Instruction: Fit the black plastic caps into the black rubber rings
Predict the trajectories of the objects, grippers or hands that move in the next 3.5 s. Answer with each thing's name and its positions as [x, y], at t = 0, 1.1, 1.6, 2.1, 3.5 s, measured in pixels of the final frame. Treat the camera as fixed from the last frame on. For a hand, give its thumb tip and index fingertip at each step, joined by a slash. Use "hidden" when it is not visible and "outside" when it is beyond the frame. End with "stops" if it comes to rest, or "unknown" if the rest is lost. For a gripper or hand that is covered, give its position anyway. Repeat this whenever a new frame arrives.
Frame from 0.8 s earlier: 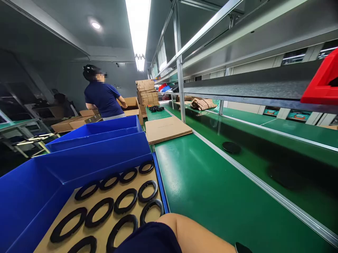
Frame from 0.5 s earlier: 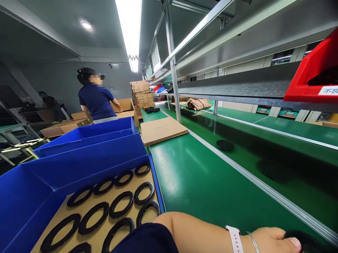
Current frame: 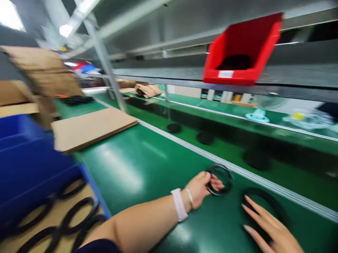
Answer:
black rubber ring: [219, 179] hidden [241, 222] [240, 217] [231, 205]
black plastic cap: hidden outside hidden hidden [235, 203]

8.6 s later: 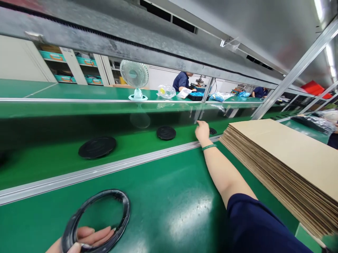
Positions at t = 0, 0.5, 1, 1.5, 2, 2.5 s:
black rubber ring: hidden [107, 221] [104, 223] [104, 221] [98, 227] [100, 227]
black plastic cap: [212, 131] [203, 132] [199, 130] [117, 174] [88, 233] [92, 232]
right hand: [196, 126]/[195, 121] [204, 129]/[205, 131] [201, 129]/[201, 129] [122, 169]/[121, 170] [99, 232]/[97, 231] [99, 233]/[100, 229]

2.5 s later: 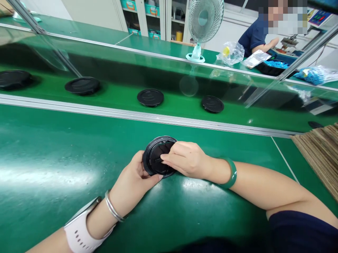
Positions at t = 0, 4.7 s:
right hand: [165, 161]/[164, 159] [204, 127]/[201, 124]

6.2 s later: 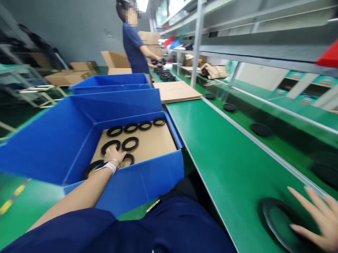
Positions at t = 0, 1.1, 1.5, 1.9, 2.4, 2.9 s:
bunch of black rubber rings: [117, 155] hidden hidden hidden [269, 168] [273, 170]

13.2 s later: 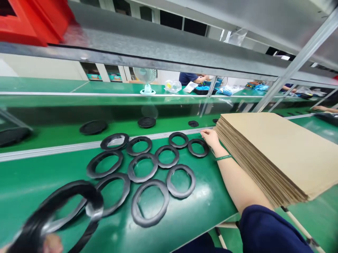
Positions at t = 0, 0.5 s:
right hand: [201, 132]/[200, 132] [191, 125]/[191, 123]

